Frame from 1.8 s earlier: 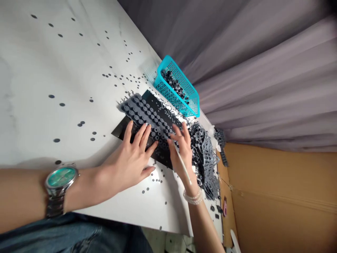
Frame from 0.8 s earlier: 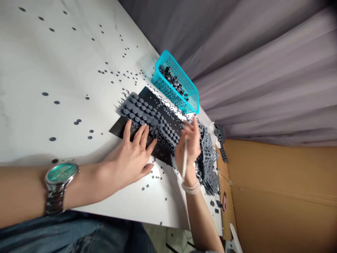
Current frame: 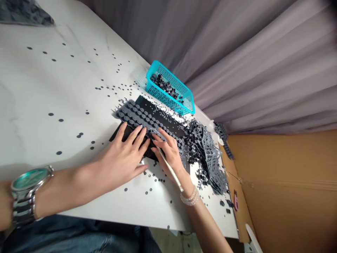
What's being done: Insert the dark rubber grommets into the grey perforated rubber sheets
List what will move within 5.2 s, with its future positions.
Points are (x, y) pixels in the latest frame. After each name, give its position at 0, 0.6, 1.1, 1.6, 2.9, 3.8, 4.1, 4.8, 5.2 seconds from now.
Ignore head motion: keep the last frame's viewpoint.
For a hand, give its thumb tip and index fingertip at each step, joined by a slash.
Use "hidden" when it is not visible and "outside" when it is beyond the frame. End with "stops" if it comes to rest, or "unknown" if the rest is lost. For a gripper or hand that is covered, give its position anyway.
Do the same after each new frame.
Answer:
thin white pick tool: (171, 169) (169, 171) (162, 170) (180, 151) hidden (165, 163) (156, 169) (167, 149) (166, 148)
right hand: (154, 148)/(151, 144) (152, 148)/(149, 146) (159, 140)/(152, 134) (167, 134)/(165, 129) unknown

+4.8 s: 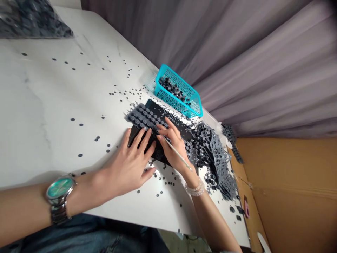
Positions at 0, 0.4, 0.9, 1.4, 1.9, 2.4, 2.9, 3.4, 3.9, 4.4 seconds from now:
thin white pick tool: (177, 153) (176, 152) (182, 143) (172, 150) (167, 155) (183, 145) (167, 143) (182, 133) (172, 138) (164, 140)
left hand: (155, 165)/(155, 142) (156, 165)/(155, 141) (155, 163)/(155, 141) (156, 164)/(154, 141) (156, 165)/(154, 142) (156, 165)/(155, 142) (157, 165)/(154, 142) (157, 164)/(155, 142) (138, 137)/(141, 124) (139, 145)/(139, 127)
right hand: (159, 136)/(157, 134) (158, 136)/(155, 134) (176, 127)/(171, 121) (153, 134)/(150, 132) (153, 131)/(149, 130) (164, 128)/(161, 127) (149, 129)/(146, 128) (169, 116)/(166, 113) (152, 120)/(149, 119) (143, 124)/(140, 123)

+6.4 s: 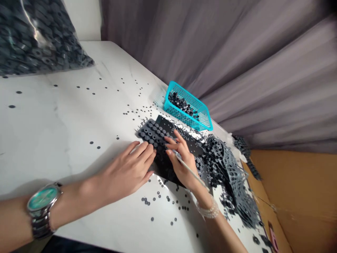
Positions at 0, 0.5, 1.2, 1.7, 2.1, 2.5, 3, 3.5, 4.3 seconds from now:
thin white pick tool: (190, 169) (184, 180) (184, 182) (193, 169) (181, 177) (173, 184) (184, 179) (174, 184) (175, 173)
right hand: (169, 149)/(166, 148) (164, 160)/(161, 157) (164, 160)/(161, 157) (181, 149)/(178, 143) (161, 155)/(158, 153) (159, 155)/(154, 156) (166, 154)/(163, 152) (158, 158)/(154, 156) (156, 152)/(152, 149)

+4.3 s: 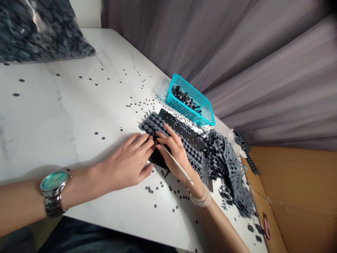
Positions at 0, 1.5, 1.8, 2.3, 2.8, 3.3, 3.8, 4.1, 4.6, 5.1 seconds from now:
thin white pick tool: (177, 164) (184, 156) (207, 146) (177, 158) (168, 164) (180, 150) (168, 154) (176, 142) (229, 154) (227, 193)
left hand: (153, 161)/(153, 148) (154, 161)/(156, 145) (153, 160)/(156, 142) (152, 157)/(150, 139) (153, 159)/(149, 141) (151, 157)/(151, 138) (152, 159)/(150, 141) (151, 160)/(151, 139) (146, 152)/(152, 139) (193, 178)/(196, 163)
right hand: (158, 145)/(155, 142) (173, 131)/(166, 125) (191, 127)/(188, 123) (157, 140)/(154, 137) (152, 140)/(148, 141) (164, 132)/(160, 128) (149, 136)/(145, 133) (163, 121)/(158, 119) (212, 136)/(208, 137) (211, 169)/(206, 166)

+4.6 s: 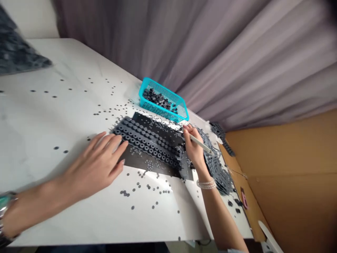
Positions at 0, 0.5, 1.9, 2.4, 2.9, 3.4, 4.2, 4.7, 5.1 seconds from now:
thin white pick tool: (200, 143) (204, 178) (197, 178) (199, 174) (197, 181) (193, 186) (198, 178) (202, 169) (197, 175)
left hand: (123, 158)/(128, 143) (173, 173)/(175, 158) (180, 178)/(178, 164) (180, 178)/(180, 161) (180, 179)/(177, 164) (180, 179)/(177, 164) (181, 179)/(180, 161) stops
right hand: (185, 131)/(182, 132) (188, 161)/(185, 159) (181, 161)/(179, 159) (191, 155)/(187, 153) (181, 162)/(178, 159) (180, 163)/(176, 161) (184, 160)/(181, 157) (193, 154)/(189, 151) (182, 157)/(178, 155)

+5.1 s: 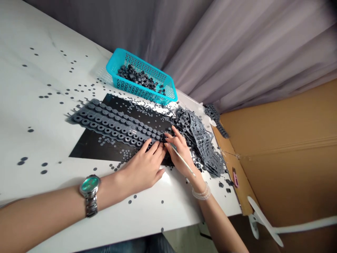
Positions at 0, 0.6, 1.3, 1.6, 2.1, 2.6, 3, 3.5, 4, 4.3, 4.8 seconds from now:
thin white pick tool: (183, 160) (179, 157) (192, 157) (183, 158) (178, 153) (195, 152) (183, 159) (174, 161) (183, 168) (180, 170) (182, 155)
right hand: (167, 143)/(163, 141) (173, 136)/(169, 136) (175, 139)/(172, 137) (167, 143)/(164, 140) (171, 133)/(165, 133) (178, 136)/(175, 134) (166, 144)/(163, 141) (164, 138)/(160, 139) (165, 150)/(161, 147) (162, 149)/(158, 148) (166, 139)/(163, 136)

